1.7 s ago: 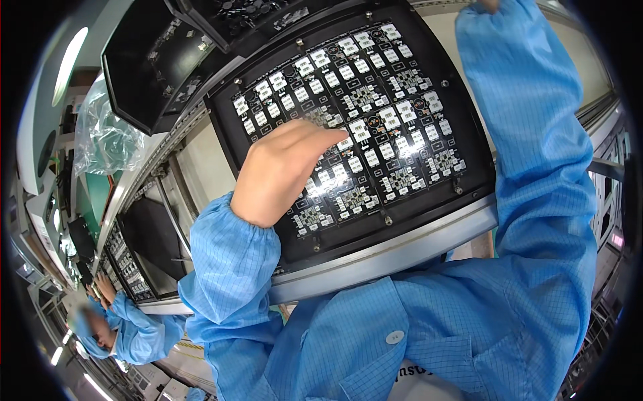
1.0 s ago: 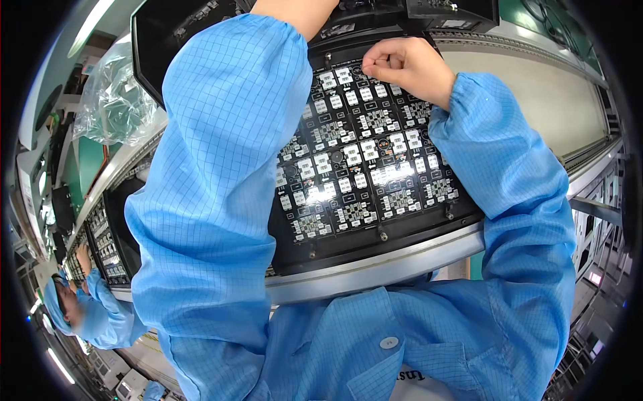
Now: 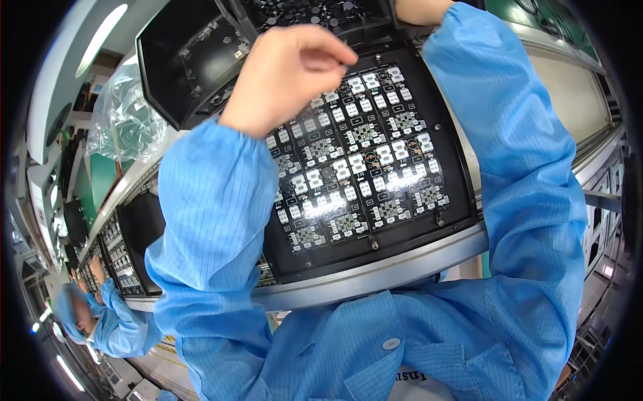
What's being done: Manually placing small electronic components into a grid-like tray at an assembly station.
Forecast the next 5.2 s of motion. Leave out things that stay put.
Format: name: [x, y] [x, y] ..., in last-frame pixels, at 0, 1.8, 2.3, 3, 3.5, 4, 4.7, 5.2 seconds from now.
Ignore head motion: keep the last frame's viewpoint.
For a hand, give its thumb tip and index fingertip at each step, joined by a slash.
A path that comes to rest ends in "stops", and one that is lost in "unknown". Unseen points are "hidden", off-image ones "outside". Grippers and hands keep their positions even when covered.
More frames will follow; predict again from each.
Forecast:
left hand: [334, 72]/[345, 56] [310, 99]/[328, 84] [301, 32]/[301, 33] [310, 29]/[307, 30] [325, 164]/[338, 149] [315, 177]/[320, 164] [311, 167]/[331, 150] [322, 34]/[318, 37]
right hand: [377, 11]/[368, 8] outside [352, 166]/[339, 165] [350, 180]/[337, 164] [409, 11]/[392, 10] outside outside [351, 86]/[347, 80]

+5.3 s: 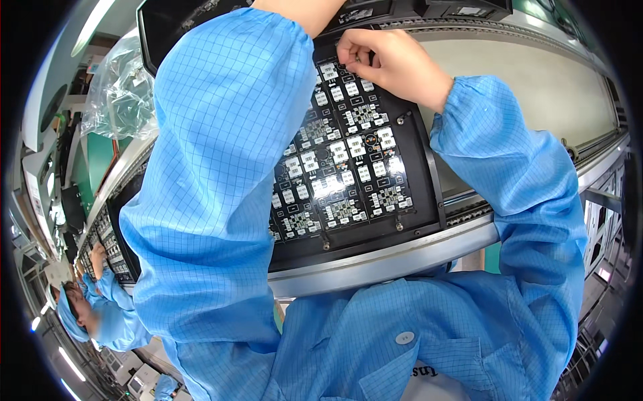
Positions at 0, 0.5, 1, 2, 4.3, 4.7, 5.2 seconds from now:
left hand: [321, 3]/[317, 6] outside outside [304, 73]/[303, 56] [317, 12]/[312, 12] [340, 0]/outside [303, 113]/[310, 100]
right hand: [351, 64]/[347, 56] [339, 43]/[338, 32] outside outside [323, 172]/[312, 172] [333, 171]/[321, 169] [348, 132]/[333, 122]

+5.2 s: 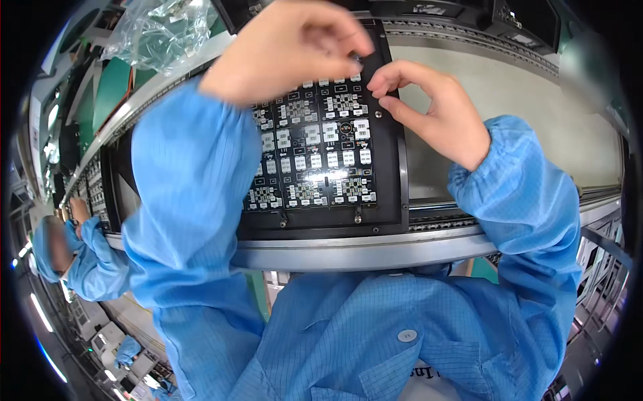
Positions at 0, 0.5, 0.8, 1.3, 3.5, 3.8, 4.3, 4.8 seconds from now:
black tray with circuit boards: [273, 130] [273, 130] [273, 130] [273, 130] [379, 115] [371, 124] stops
bunch of metal connectors: hidden hidden hidden hidden [148, 33] [162, 63] [280, 128] [306, 148]
small black round component: [357, 62] [313, 118] [319, 119] [319, 124] hidden hidden hidden hidden
left hand: [350, 69]/[359, 58] [312, 136]/[314, 107] [312, 128]/[318, 109] [305, 130]/[316, 108] [133, 35]/[135, 32] [157, 51]/[156, 48] [261, 125]/[261, 98] [293, 142]/[315, 124]
right hand: [386, 104]/[373, 89] [372, 103]/[363, 90] [376, 105]/[365, 89] [373, 106]/[362, 90] [481, 124]/[488, 128] [506, 140]/[512, 149] [297, 134]/[258, 116] [317, 154]/[294, 130]

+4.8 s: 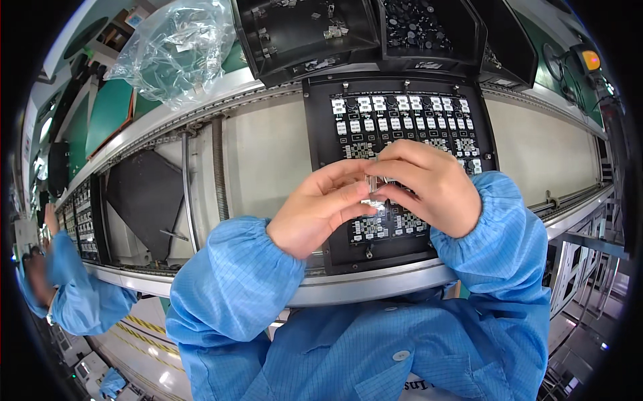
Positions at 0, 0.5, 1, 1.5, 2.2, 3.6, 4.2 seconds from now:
bunch of metal connectors: [372, 187] [357, 175] [345, 165] [346, 188] [336, 192] [320, 190] [322, 203]
metal USB connector: hidden [392, 168] [402, 125] [366, 115] [359, 117] [325, 117] [325, 117]
metal USB connector: hidden hidden hidden hidden hidden [323, 194] [371, 108]
left hand: [364, 182]/[375, 166] [290, 145]/[295, 137] [333, 159]/[345, 151] [337, 183]/[355, 175] [341, 187]/[360, 180] [335, 186]/[349, 167] [323, 182]/[355, 169]
right hand: [382, 193]/[370, 171] [395, 184]/[383, 162] [420, 129]/[411, 111] [384, 116]/[364, 98] [380, 117]/[352, 98] [349, 185]/[335, 176] [393, 111]/[382, 101]

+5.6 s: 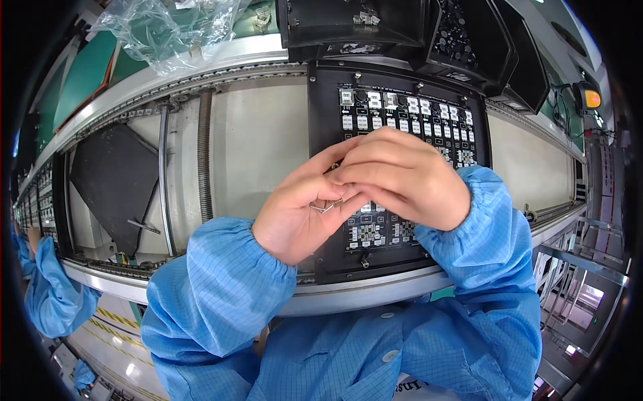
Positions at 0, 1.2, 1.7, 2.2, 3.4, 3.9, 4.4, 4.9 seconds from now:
bunch of metal connectors: [327, 204] [352, 200] [358, 198] [357, 199] [351, 188] [363, 178] [363, 184] [346, 161]
metal USB connector: hidden [420, 100] [410, 103] [401, 102] [344, 96] stops
metal USB connector: hidden hidden hidden hidden hidden hidden [372, 173] [385, 148]
left hand: [338, 187]/[364, 147] [351, 178]/[379, 179] [360, 202]/[377, 171] [358, 205]/[376, 170] [364, 196]/[360, 150] [362, 177]/[376, 163] [357, 178]/[372, 171] [337, 154]/[355, 152]
right hand: [364, 187]/[346, 174] [427, 109]/[415, 92] [416, 111]/[408, 89] [409, 111]/[398, 90] [376, 186]/[360, 158] [379, 179]/[364, 160] [379, 179]/[367, 161] [401, 148]/[388, 140]

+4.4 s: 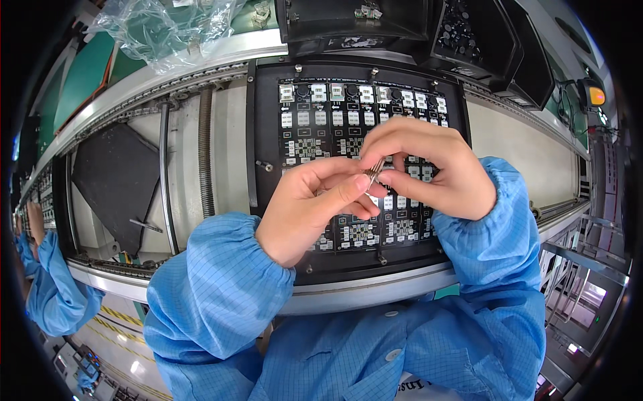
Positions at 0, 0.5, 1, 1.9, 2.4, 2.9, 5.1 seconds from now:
black tray with circuit boards: [360, 163] [360, 163] [360, 163] [360, 163] [360, 163] [360, 163] [195, 223]
bunch of metal connectors: [368, 181] [350, 157] [353, 158] [341, 164] [350, 163] [357, 161] hidden
metal USB connector: [377, 170] [391, 144] [417, 103] [394, 95] [394, 94] [394, 94] hidden
left hand: [362, 175]/[377, 167] [341, 151]/[360, 148] [344, 152]/[362, 150] [334, 160]/[352, 153] [340, 157]/[360, 152] [347, 157]/[367, 151] [144, 320]/[141, 318]
right hand: [385, 176]/[372, 158] [407, 144]/[393, 136] [424, 113]/[410, 96] [404, 103]/[388, 76] [401, 102]/[385, 77] [402, 100]/[383, 75] [310, 166]/[315, 129]

